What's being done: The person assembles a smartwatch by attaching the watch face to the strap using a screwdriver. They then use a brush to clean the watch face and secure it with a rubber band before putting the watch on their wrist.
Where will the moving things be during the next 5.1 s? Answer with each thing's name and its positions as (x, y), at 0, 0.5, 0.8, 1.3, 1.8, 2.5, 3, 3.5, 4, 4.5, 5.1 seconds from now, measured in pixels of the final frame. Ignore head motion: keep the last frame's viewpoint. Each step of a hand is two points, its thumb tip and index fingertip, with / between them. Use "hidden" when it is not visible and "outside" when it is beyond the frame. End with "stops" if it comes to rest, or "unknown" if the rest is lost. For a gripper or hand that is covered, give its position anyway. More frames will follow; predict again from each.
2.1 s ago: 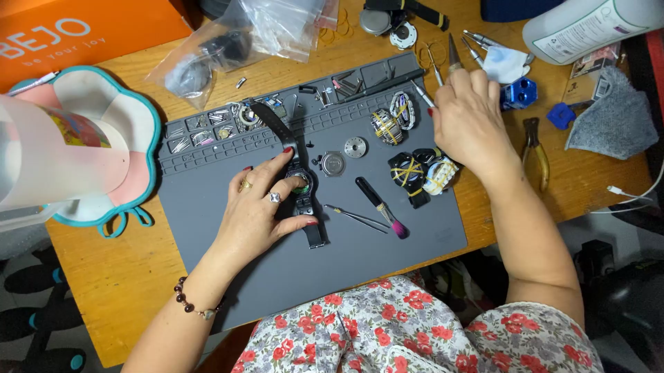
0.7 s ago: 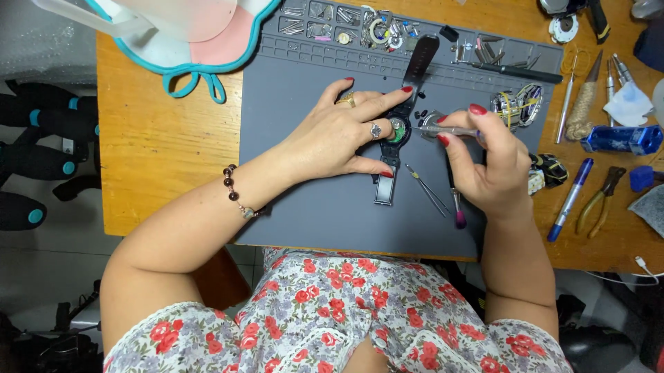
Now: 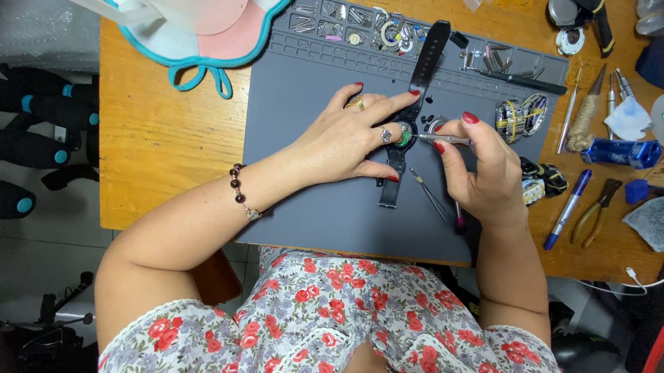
silver precision screwdriver: (446, 139) (446, 138) (444, 139) (442, 139) (442, 134) (437, 140) (433, 139) (435, 138) (441, 140) (441, 140) (426, 139)
right hand: (442, 141)/(464, 122) (443, 141)/(466, 122) (442, 140)/(462, 121) (439, 144)/(442, 128) (438, 136)/(448, 118) (433, 141)/(441, 130) (430, 142)/(434, 128) (426, 138)/(431, 126) (437, 142)/(447, 125) (434, 140)/(448, 122) (422, 141)/(422, 131)

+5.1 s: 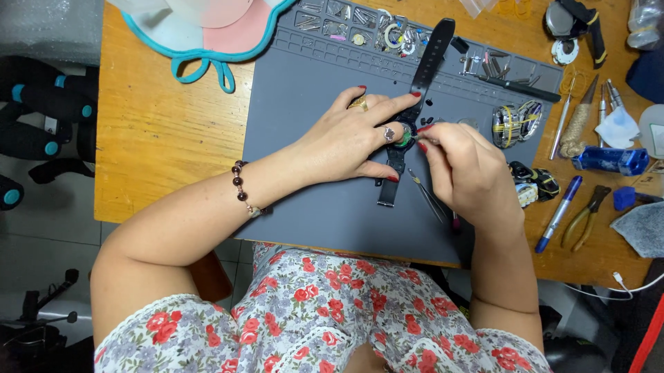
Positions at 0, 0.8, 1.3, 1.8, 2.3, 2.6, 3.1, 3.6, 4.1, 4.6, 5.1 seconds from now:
black wristwatch with strap: (404, 135) (403, 136) (401, 137) (402, 135) (402, 136) (403, 137) (405, 137) (417, 142) (419, 142) (440, 143) (433, 120)
silver precision screwdriver: (427, 139) (440, 143) (458, 143) (441, 149) (443, 147) (425, 148) (417, 148) (526, 114) (513, 115) (571, 100) (571, 100)
round steel watch case back: (434, 130) (434, 130) (434, 130) (434, 130) (434, 130) (434, 130) (434, 130) (434, 130) (434, 130) (447, 135) (455, 133)
left hand: (396, 179)/(393, 139) (397, 181)/(393, 141) (396, 181)/(390, 140) (395, 181)/(390, 141) (394, 181)/(392, 142) (394, 181)/(390, 142) (398, 183)/(394, 142) (406, 185)/(416, 130) (414, 182)/(432, 124) (416, 176)/(454, 121) (425, 144)/(442, 108)
right hand: (423, 141)/(424, 130) (430, 140)/(440, 129) (445, 140)/(468, 135) (427, 143)/(447, 139) (428, 148)/(443, 140) (420, 153)/(426, 150) (420, 155)/(422, 153) (571, 126)/(570, 122) (530, 121)/(541, 114) (445, 154)/(456, 138) (483, 138)/(478, 128)

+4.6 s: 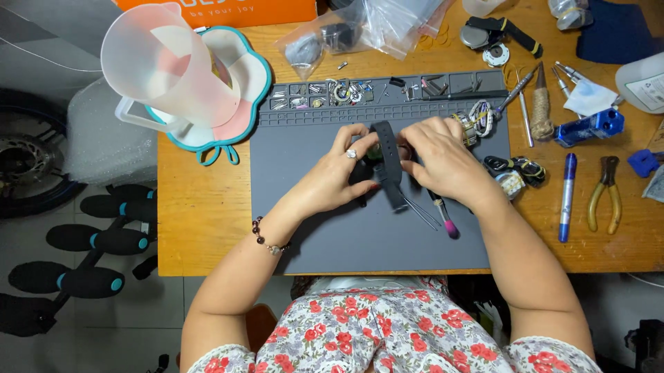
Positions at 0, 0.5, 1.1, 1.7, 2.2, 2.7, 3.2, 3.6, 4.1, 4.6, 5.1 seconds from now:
black wristwatch with strap: (380, 155) (357, 139) (374, 152) (368, 158) (371, 155) (372, 156) (375, 156) (376, 157) (359, 161) (373, 161) (374, 157)
silver precision screwdriver: (516, 91) (516, 91) (516, 91) (516, 91) (516, 91) (516, 91) (516, 91) (516, 91) (516, 91) (516, 91) (503, 105)
round steel watch case back: (409, 151) (398, 145) (382, 155) (375, 159) (378, 156) (380, 159) (381, 158) (382, 159) (365, 163) (368, 162) (371, 161)
left hand: (373, 186)/(382, 136) (359, 158)/(359, 129) (376, 176)/(378, 131) (375, 176)/(377, 124) (366, 167)/(358, 117) (367, 165)/(372, 136) (356, 147)/(375, 131) (372, 167)/(376, 137) (357, 162)/(361, 143) (362, 168)/(364, 155) (367, 162)/(374, 131)
right hand: (401, 165)/(404, 150) (407, 141)/(397, 135) (396, 147)/(390, 137) (377, 152)/(374, 141) (373, 156)/(388, 151) (375, 158)/(381, 142) (376, 155)/(386, 145) (373, 155)/(387, 149) (384, 144)/(389, 131) (412, 118)/(400, 111) (500, 107)/(501, 96)

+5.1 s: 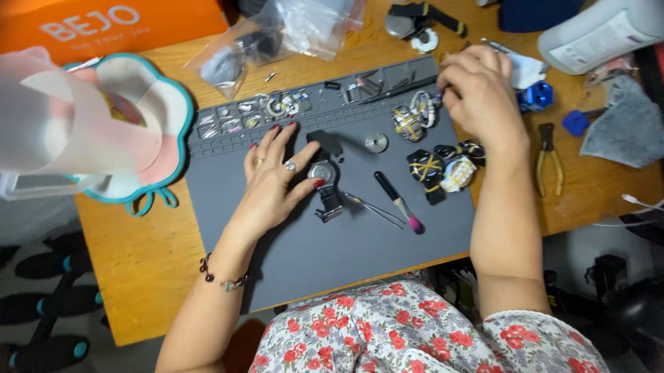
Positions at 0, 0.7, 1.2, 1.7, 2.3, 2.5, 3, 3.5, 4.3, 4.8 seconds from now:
silver precision screwdriver: (442, 91) (411, 120) (330, 154) (335, 154) (331, 166) (330, 155) (323, 159) (323, 155) (327, 156) (328, 155)
right hand: (439, 97)/(438, 86) (404, 96)/(403, 79) (314, 156)/(317, 136) (322, 165)/(322, 133) (331, 165)/(323, 141) (337, 160)/(322, 134) (344, 161)/(318, 147) (321, 158)/(303, 130) (321, 159)/(304, 132) (328, 161)/(313, 133)

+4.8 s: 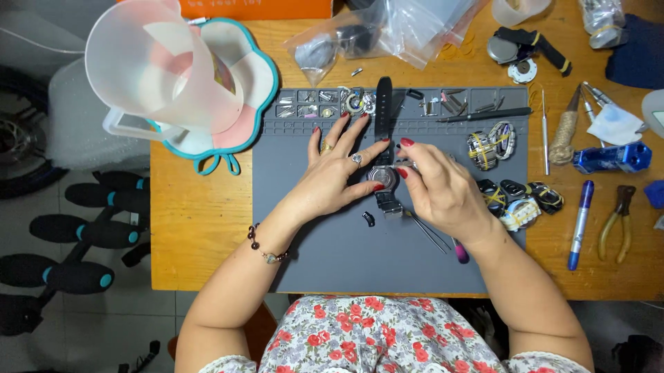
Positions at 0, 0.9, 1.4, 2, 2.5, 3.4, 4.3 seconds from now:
silver precision screwdriver: (403, 165) (394, 168) (382, 170) (378, 169) (378, 176) (418, 191) (402, 191)
right hand: (404, 170)/(402, 141) (393, 172)/(401, 147) (384, 175)/(375, 153) (382, 174)/(371, 151) (387, 179)/(372, 161) (416, 197)/(407, 180) (409, 195)/(394, 178)

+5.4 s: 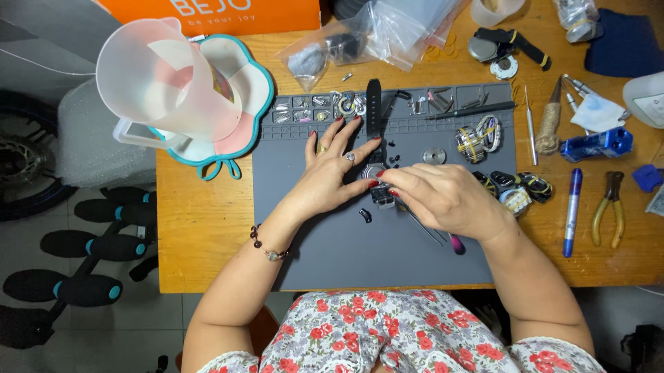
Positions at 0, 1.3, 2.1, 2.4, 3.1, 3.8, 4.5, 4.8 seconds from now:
black wristwatch with strap: (376, 176) (374, 172) (376, 171) (376, 171) (373, 163) (377, 175) (367, 161) (358, 153)
silver precision screwdriver: (387, 184) (383, 181) (382, 196) (383, 199) (383, 199) (459, 144) (539, 106) hidden
round steel watch case back: (373, 175) (372, 172) (376, 171) (376, 171) (376, 173) (376, 175) (367, 161) (358, 153)
left hand: (374, 186)/(380, 142) (373, 184)/(379, 144) (372, 185)/(379, 144) (369, 186)/(380, 144) (370, 186)/(379, 144) (373, 185)/(382, 148) (366, 168)/(362, 125) (356, 159)/(333, 133)
right hand: (397, 187)/(380, 172) (394, 188)/(379, 166) (388, 200)/(361, 186) (389, 197)/(362, 177) (379, 200)/(368, 177) (465, 128)/(477, 102) (543, 113)/(542, 96) (550, 95)/(550, 82)

